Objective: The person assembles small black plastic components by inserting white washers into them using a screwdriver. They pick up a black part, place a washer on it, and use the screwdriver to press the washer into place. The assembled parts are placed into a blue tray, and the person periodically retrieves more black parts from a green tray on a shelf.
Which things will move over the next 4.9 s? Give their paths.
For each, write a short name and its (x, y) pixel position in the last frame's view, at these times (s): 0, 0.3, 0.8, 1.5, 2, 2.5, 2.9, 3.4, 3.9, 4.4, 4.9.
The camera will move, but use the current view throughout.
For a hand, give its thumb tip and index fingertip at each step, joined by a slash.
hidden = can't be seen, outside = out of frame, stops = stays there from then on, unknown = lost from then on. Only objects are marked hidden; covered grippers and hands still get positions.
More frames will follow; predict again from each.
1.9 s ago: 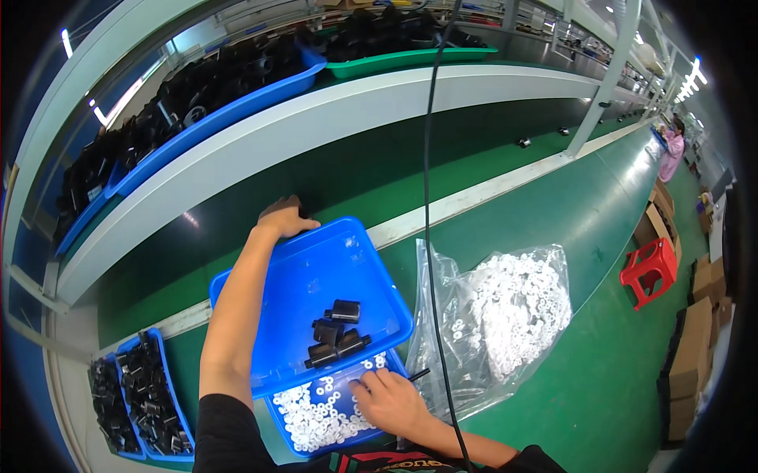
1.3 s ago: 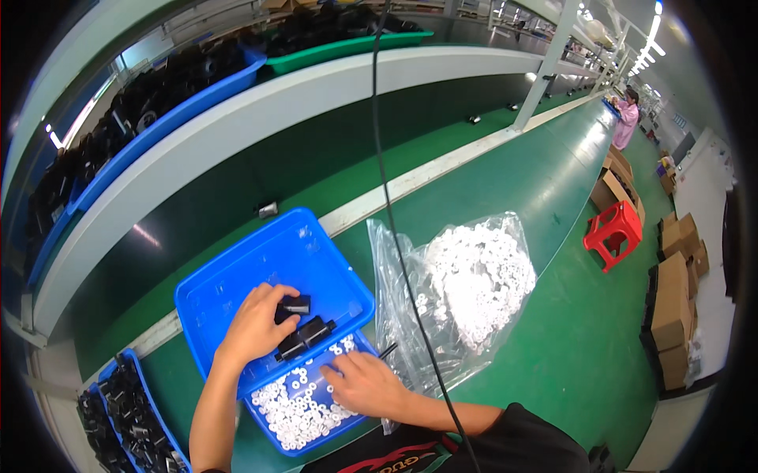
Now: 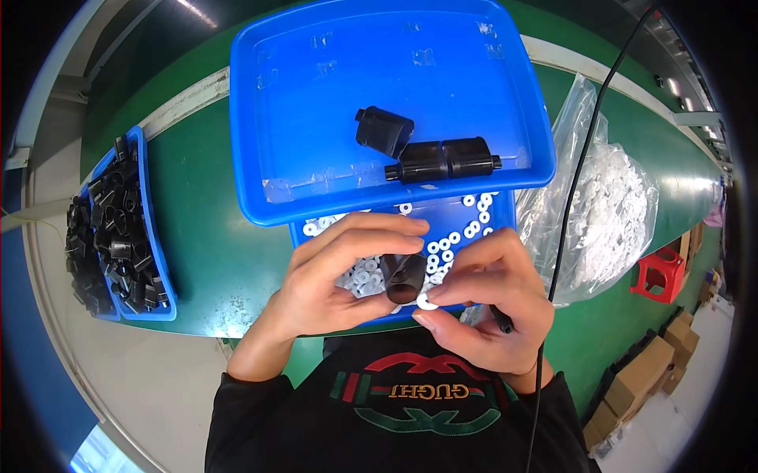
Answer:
black plastic housing: (403, 276) (402, 275) (383, 282) (388, 294) (387, 297) (389, 292) (346, 301) (362, 19) outside outside outside
black plastic housing: (384, 130) (384, 130) (384, 130) (384, 130) (384, 130) (384, 130) (384, 130) (384, 130) (384, 130) (358, 143) (375, 234)
black rod screwdriver: (501, 318) (482, 307) (465, 256) (391, 291) hidden hidden hidden (507, 228) (492, 221) (497, 222) (533, 214)
white washer: (426, 300) (400, 263) hidden hidden hidden hidden hidden hidden hidden hidden hidden
left hand: (401, 291)/(415, 243) (415, 293)/(400, 239) (411, 285)/(412, 251) (414, 301)/(405, 280) (410, 303)/(404, 273) (407, 296)/(406, 273) (382, 322)/(375, 287) (385, 28)/(364, 12) outside (367, 172)/(393, 112) (382, 282)/(385, 203)
right hand: (421, 312)/(425, 290) (406, 311)/(415, 260) (464, 326)/(468, 300) (410, 377)/(452, 373) (399, 367)/(416, 361) (434, 384)/(452, 381) (455, 291)/(444, 274) (436, 264)/(435, 239) (428, 269)/(423, 245) (428, 269)/(424, 255) (454, 261)/(443, 235)

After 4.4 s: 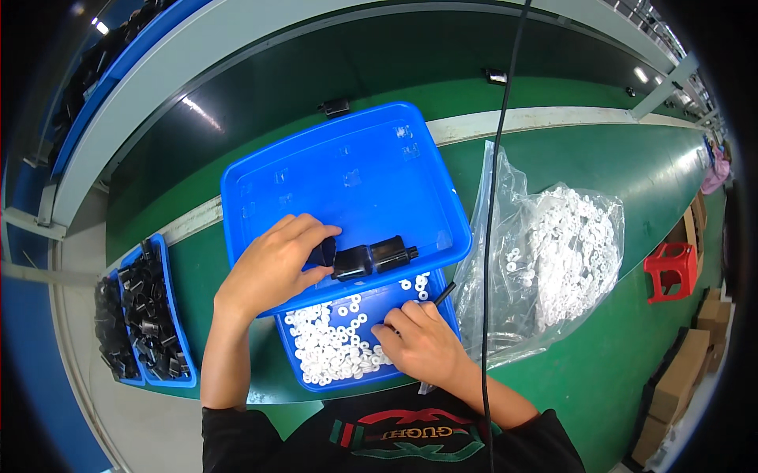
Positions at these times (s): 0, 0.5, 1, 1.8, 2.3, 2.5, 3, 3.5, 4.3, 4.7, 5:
black plastic housing: (322, 251) (318, 320) (321, 338) (324, 350) (326, 340) (331, 347) (329, 361) (326, 359) (333, 368) (297, 355) (296, 345)
black rod screwdriver: (444, 294) (454, 284) (394, 352) (391, 348) (399, 354) (405, 363) (385, 362) (340, 369) (360, 374) (371, 376) (438, 305)
left hand: (323, 275)/(334, 228) (334, 352)/(324, 298) (347, 367)/(339, 301) (246, 326)/(285, 316) (297, 346)/(315, 310) (294, 347)/(310, 312) (361, 362)/(356, 351) (365, 364)/(353, 347) (361, 369)/(358, 353) (335, 347)/(325, 344) (327, 345)/(317, 331)
right hand: (389, 342)/(383, 331) (400, 333)/(380, 314) (362, 357)/(354, 333) (358, 370)/(345, 335) (360, 358)/(350, 328) (367, 366)/(358, 338) (349, 380)/(339, 346) (385, 449)/(412, 440) (357, 403)/(362, 408) (370, 405)/(367, 407) (384, 341)/(375, 328)

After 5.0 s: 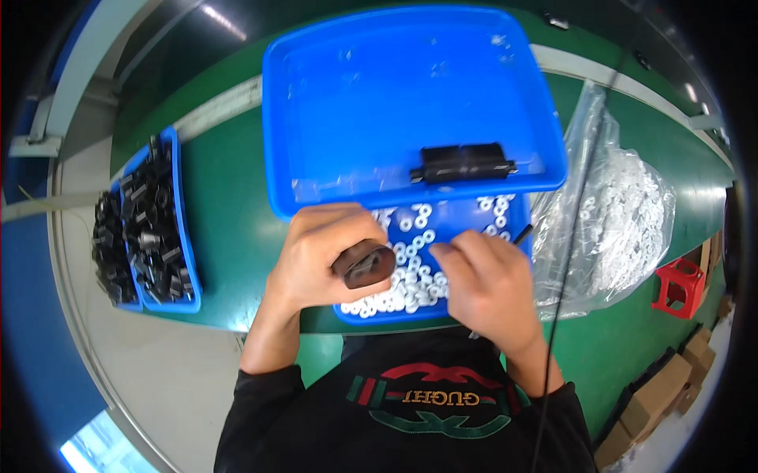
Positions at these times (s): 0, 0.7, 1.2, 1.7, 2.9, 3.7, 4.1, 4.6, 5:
black plastic housing: (364, 264) (373, 6) (573, 35) stops
black plastic housing: (441, 164) (441, 164) (441, 164) (411, 157) (390, 247) (418, 308) (414, 281) (397, 294) (404, 292)
black rod screwdriver: (521, 236) (501, 226) (500, 230) (508, 235) (506, 246) (493, 263) (489, 279) (485, 299) (481, 317)
left hand: (381, 267)/(374, 247) (411, 7)/outside (457, 151)/(447, 108) (398, 179)/(406, 145) (405, 286)/(396, 229) (371, 298)/(361, 225) (372, 280)/(362, 254) (415, 320)/(435, 267) (429, 301)/(421, 283)
right hand: (449, 270)/(442, 252) (426, 256)/(423, 245) (424, 261)/(421, 245) (430, 258)/(428, 247) (433, 307)/(443, 275) (423, 334)/(439, 279) (422, 313)/(433, 264) (414, 320)/(413, 274) (545, 414)/(581, 410)

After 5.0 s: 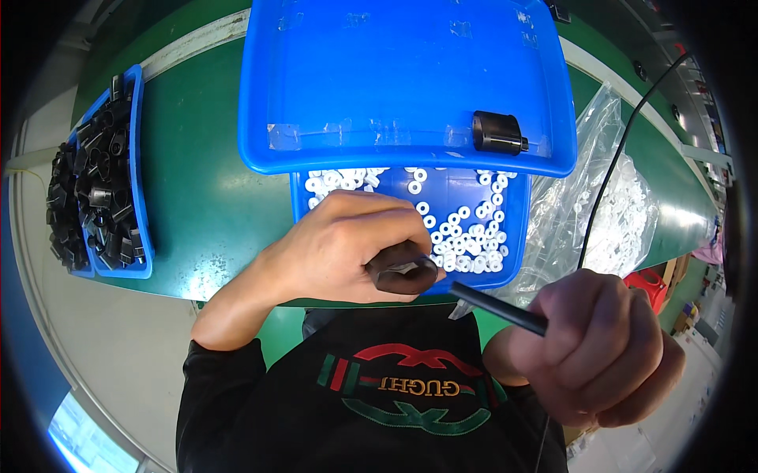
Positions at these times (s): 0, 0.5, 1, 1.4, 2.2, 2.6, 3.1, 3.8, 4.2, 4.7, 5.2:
black plastic housing: (402, 270) (409, 265) (392, 256) (353, 249) outside outside outside stops
black plastic housing: (497, 132) (497, 132) (497, 132) (497, 132) (497, 132) (497, 132) (497, 132) (475, 136) (445, 119) (403, 188) (428, 245)
black rod screwdriver: (503, 310) (431, 263) (481, 300) (520, 329) hidden (656, 307) (587, 251) (509, 240) (514, 244) (522, 253) (538, 272)
white washer: hidden hidden hidden hidden hidden hidden hidden hidden hidden (480, 249) (452, 286)
left hand: (421, 279)/(415, 259) (425, 282)/(422, 243) (408, 263)/(404, 232) (379, 242)/(380, 228) outside outside (532, 46)/(524, 15) (475, 169)/(481, 124) (418, 166)/(471, 98) (380, 236)/(413, 155) (410, 278)/(385, 212)
right hand: (580, 421)/(598, 412) (445, 377)/(495, 365) (419, 363)/(435, 343) outside unknown

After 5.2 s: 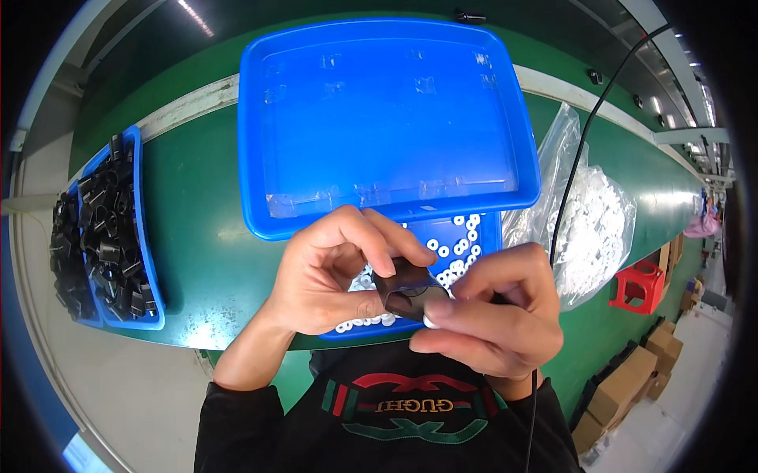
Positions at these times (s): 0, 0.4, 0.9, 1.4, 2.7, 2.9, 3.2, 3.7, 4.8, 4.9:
black plastic housing: (409, 290) (416, 292) (407, 309) (416, 327) (400, 313) (396, 315) (382, 311) (386, 308) (361, 314) (353, 314)
black rod screwdriver: (500, 299) hidden hidden hidden (425, 307) (421, 307) (422, 307) (425, 308) (520, 333) (525, 292)
left hand: (398, 316)/(372, 267) (401, 326)/(376, 273) (290, 250)/(257, 233) (353, 277)/(345, 264) (404, 311)/(406, 288) (402, 315)/(406, 291) (386, 299)/(387, 285) (395, 307)/(396, 288) (380, 284)/(373, 290) (363, 280)/(356, 287)
right hand: (413, 343)/(430, 304) (407, 320)/(425, 268) (411, 328)/(419, 287) (415, 346)/(429, 306) (451, 398)/(494, 394) (436, 397)/(489, 391) (433, 391)/(443, 376) (467, 408)/(515, 396) (558, 441)/(558, 434) (529, 390)/(534, 396)

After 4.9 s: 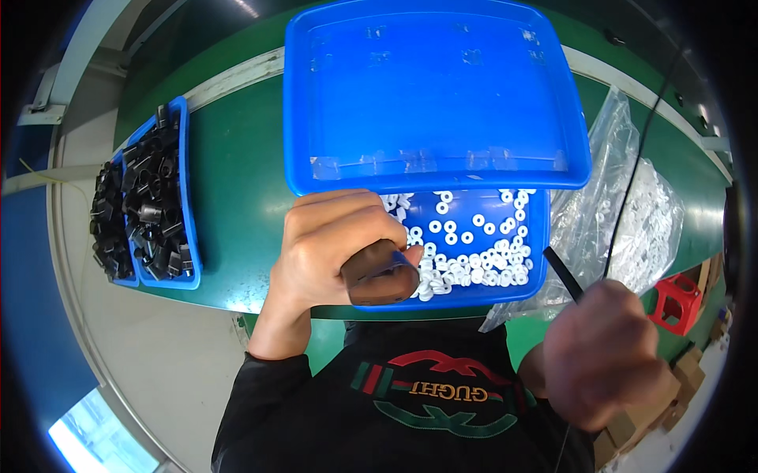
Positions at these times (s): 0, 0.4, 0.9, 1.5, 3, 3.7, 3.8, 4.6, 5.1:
black plastic housing: (380, 273) (407, 224) outside hidden hidden hidden hidden hidden hidden
black rod screwdriver: (565, 274) (548, 246) (506, 226) (538, 239) (314, 235) stops
shallow blue tray: (436, 95) (436, 95) (436, 95) (446, 88) outside hidden hidden hidden hidden
left hand: (398, 245)/(388, 249) (426, 249)/(395, 209) outside (321, 70)/(303, 32) (255, 301)/(256, 297) (306, 244)/(310, 241) stops
right hand: (557, 379)/(562, 388) (476, 253)/(476, 235) (457, 249)/(456, 238) (486, 243)/(497, 220) outside unknown

